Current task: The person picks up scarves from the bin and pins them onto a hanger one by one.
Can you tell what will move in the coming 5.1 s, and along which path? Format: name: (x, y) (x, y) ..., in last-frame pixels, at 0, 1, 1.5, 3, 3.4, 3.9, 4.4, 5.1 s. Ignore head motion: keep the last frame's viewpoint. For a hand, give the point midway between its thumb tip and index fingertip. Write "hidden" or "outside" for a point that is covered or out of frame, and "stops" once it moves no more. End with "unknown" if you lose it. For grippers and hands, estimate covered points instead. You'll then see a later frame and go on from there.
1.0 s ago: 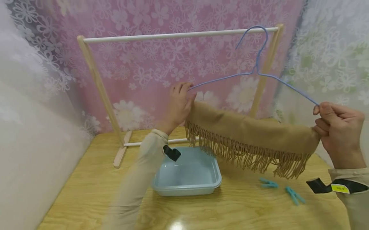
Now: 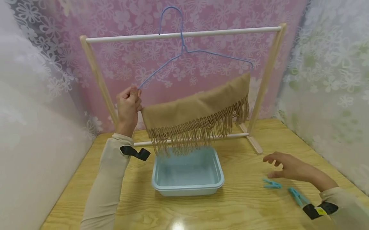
blue wire hanger: (184, 52) (220, 76) (227, 80) (178, 82) (162, 82) (162, 73) (170, 63) (167, 62)
tan fringed scarf: (198, 116) (218, 139) (231, 135) (182, 139) (168, 137) (172, 132) (178, 127) (179, 127)
teal clothespin: (272, 184) (200, 122) (174, 120) (129, 126) (115, 125) (116, 119) (121, 111) (120, 111)
teal clothespin: (299, 197) (299, 197) (299, 197) (299, 197) (299, 197) (299, 197) (297, 196) (292, 185)
left hand: (140, 93) (170, 107) (171, 110) (128, 112) (111, 114) (110, 107) (116, 96) (115, 96)
right hand: (267, 166) (209, 120) (182, 114) (216, 127) (266, 145) (288, 164) (294, 189) (292, 186)

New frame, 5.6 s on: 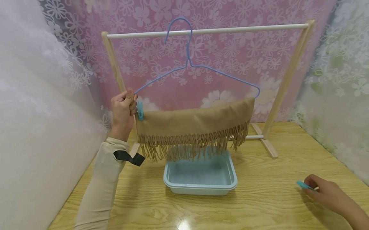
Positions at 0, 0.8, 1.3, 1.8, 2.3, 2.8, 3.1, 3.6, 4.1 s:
blue wire hanger: (189, 65) (189, 71) (191, 72) (194, 75) (198, 76) (200, 78) (200, 77) (201, 75) (202, 78)
tan fringed scarf: (195, 128) (194, 132) (197, 134) (200, 136) (202, 138) (203, 139) (205, 140) (206, 140) (203, 141)
teal clothespin: (140, 111) (141, 114) (142, 115) (145, 116) stops
teal clothespin: (305, 186) (299, 172) (290, 157) (285, 140) (280, 123) (270, 113) (262, 116) (270, 110) (263, 117)
left hand: (136, 95) (138, 100) (137, 101) (141, 102) (142, 103) stops
right hand: (304, 186) (296, 170) (292, 154) (290, 139) (284, 118) (275, 114) (267, 116) (276, 109) (266, 115)

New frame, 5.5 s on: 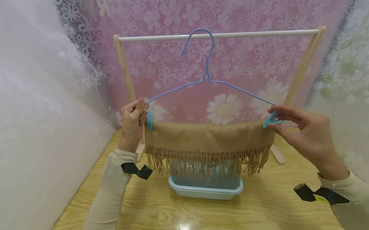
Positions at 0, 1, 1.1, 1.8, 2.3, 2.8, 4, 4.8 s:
blue wire hanger: (206, 80) (208, 85) (208, 84) (213, 87) (210, 85) (212, 86) (219, 87) (230, 85)
tan fringed scarf: (209, 144) (207, 147) (207, 147) (208, 147) (210, 148) (211, 148) (221, 151) (229, 150)
teal clothespin: (150, 121) (149, 122) (149, 122) (151, 120) (152, 120) (154, 121) (161, 122) (173, 115)
teal clothespin: (272, 119) (271, 122) (272, 123) (267, 131) (271, 127) (273, 128) (285, 132) (295, 135)
left hand: (149, 106) (147, 107) (147, 107) (148, 106) (149, 106) (150, 108) (158, 108) (157, 102)
right hand: (272, 117) (276, 120) (278, 121) (271, 128) (272, 124) (275, 121) (281, 117) (294, 119)

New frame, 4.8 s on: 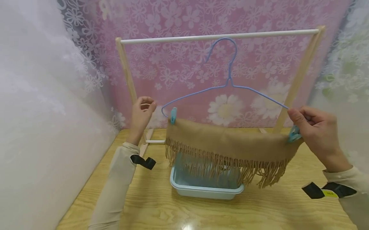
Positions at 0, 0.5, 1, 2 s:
blue wire hanger: (229, 85) (246, 75) (253, 61) hidden
tan fringed scarf: (229, 149) (248, 141) (254, 128) hidden
teal clothespin: (174, 116) (194, 103) (204, 90) hidden
teal clothespin: (295, 134) (311, 128) (312, 113) hidden
left hand: (158, 103) (140, 103) (140, 103) unknown
right hand: (294, 118) (308, 111) (312, 93) unknown

